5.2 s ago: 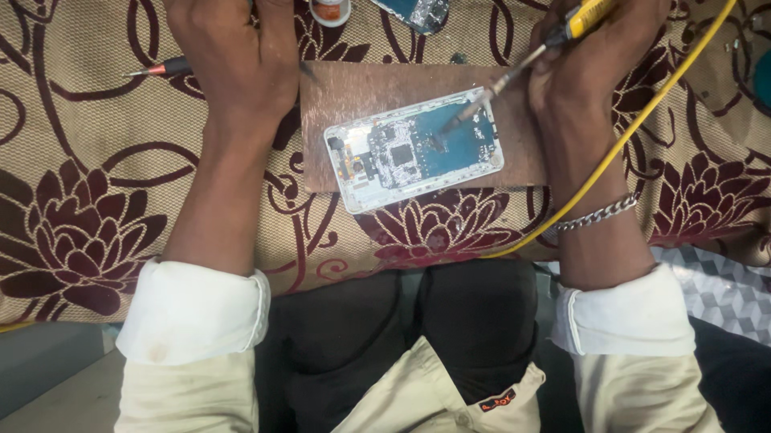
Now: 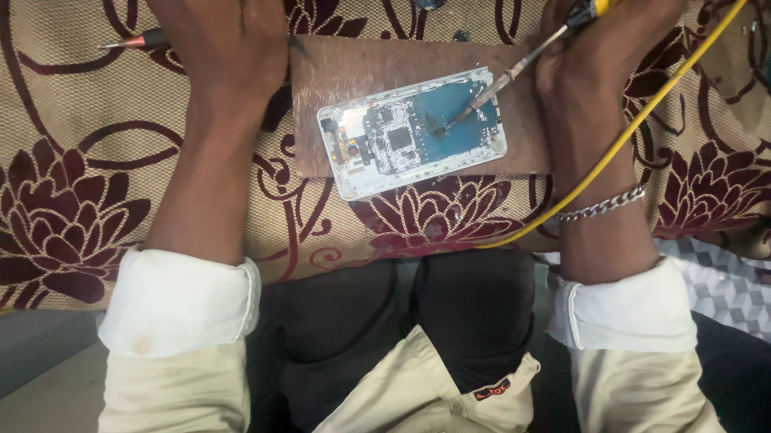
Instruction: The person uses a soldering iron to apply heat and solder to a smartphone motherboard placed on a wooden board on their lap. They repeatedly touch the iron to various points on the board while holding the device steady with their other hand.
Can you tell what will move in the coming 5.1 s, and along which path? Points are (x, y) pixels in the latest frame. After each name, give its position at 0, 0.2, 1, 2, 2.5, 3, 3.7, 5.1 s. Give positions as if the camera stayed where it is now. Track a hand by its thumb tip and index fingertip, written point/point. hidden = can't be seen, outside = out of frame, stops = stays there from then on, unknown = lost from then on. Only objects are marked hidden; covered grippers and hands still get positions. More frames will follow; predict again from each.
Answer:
yellow soldering iron: (581, 13) outside (621, 113) (618, 216) (594, 228) (603, 211) (644, 208) (691, 219)
right hand: outside outside (724, 93)/(693, 83) (680, 242)/(667, 217) (645, 212)/(665, 232) (707, 219)/(687, 219) (679, 198)/(650, 201) (728, 183)/(663, 219)

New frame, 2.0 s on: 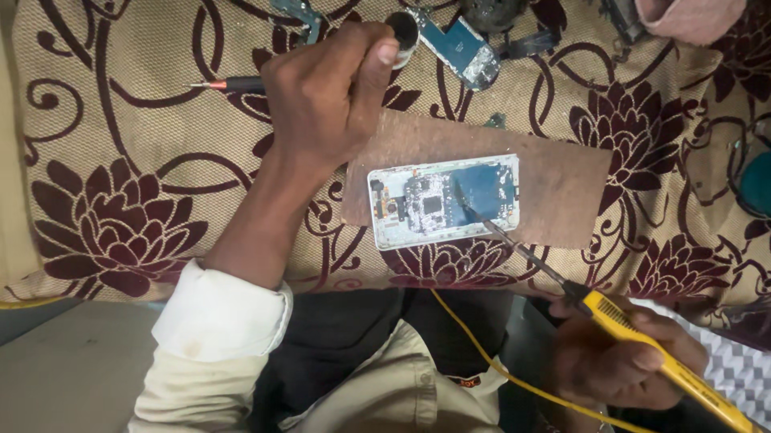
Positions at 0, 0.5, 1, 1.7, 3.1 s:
yellow soldering iron: (608, 315) (591, 326) (599, 310) (625, 303) (656, 316)
left hand: (388, 38)/(386, 38) (383, 41)/(386, 36) (386, 45)/(387, 44) (373, 43)/(386, 28) (368, 54)/(377, 62)
right hand: (652, 357)/(643, 321) (635, 334)/(641, 340) (676, 351)/(658, 332) (655, 310)/(629, 295) (690, 301)/(634, 306)

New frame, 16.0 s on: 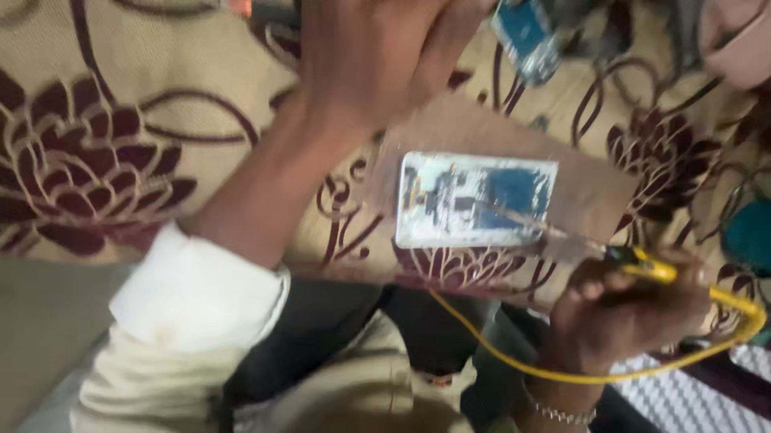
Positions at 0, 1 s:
yellow soldering iron: (644, 265) (628, 272)

